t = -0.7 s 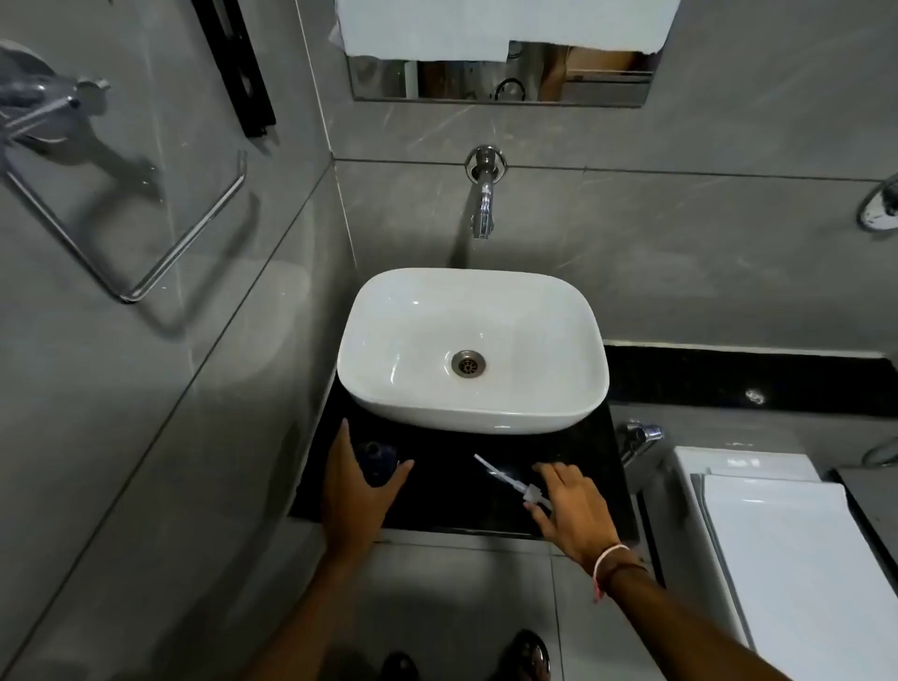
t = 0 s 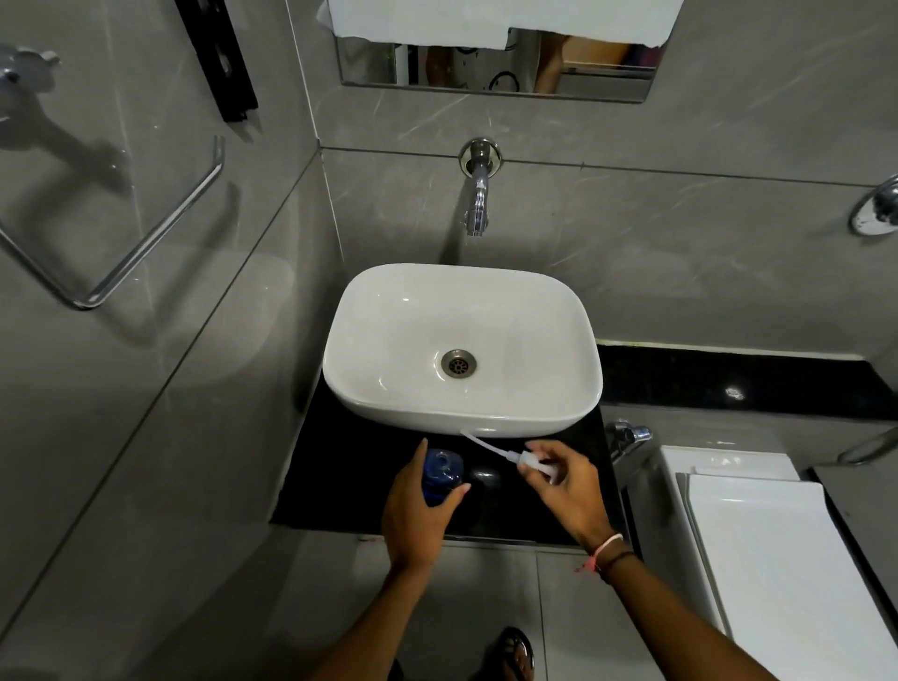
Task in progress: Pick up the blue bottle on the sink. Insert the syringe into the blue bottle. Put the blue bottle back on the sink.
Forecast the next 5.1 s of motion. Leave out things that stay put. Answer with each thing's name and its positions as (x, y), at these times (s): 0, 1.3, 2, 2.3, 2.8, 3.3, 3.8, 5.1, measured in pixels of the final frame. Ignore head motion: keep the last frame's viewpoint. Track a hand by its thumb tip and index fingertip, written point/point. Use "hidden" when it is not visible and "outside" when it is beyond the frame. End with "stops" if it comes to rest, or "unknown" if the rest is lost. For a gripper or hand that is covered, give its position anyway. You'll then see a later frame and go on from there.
white pump dispenser with tube: (529, 461) (448, 456) stops
left hand: (470, 490)/(425, 446) (454, 488)/(432, 448) (441, 488)/(430, 449) stops
right hand: (521, 467)/(526, 450) (441, 478)/(441, 440) (443, 475)/(448, 446) (445, 475)/(448, 444) (440, 474)/(445, 443) (441, 467)/(438, 446) (438, 461)/(439, 442) (447, 461)/(440, 431)

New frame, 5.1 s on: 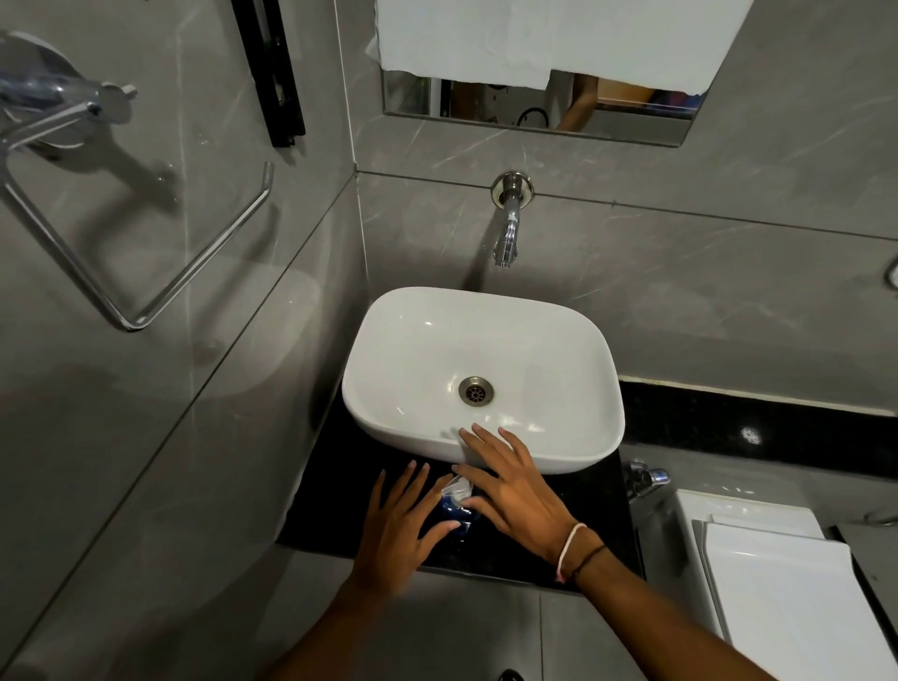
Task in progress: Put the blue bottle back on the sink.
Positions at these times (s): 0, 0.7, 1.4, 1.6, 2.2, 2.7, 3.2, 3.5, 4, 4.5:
small blue bottle: (452, 511) (454, 506) (455, 503) (457, 504) (457, 503) (460, 505) (454, 503) (457, 503) (406, 494) (357, 492)
white pump dispenser with tube: (459, 490) (459, 489) (462, 482) (464, 484) (465, 487) (464, 487) (464, 489) (462, 486) (397, 475) (351, 470)
left hand: (453, 525)/(441, 485) (454, 523)/(439, 493) (456, 523)/(442, 487) (456, 526)/(442, 486) (455, 529)/(444, 485) (455, 528)/(444, 487) (453, 527)/(444, 483) (451, 527)/(440, 485) (403, 495)/(381, 471) (376, 514)/(351, 465)
right hand: (462, 495)/(456, 463) (451, 500)/(460, 463) (453, 498)/(445, 453) (460, 495)/(465, 466) (451, 501)/(453, 475) (456, 479)/(460, 464) (456, 511)/(463, 489) (465, 488)/(484, 422) (513, 479)/(544, 414) (511, 478)/(545, 417)

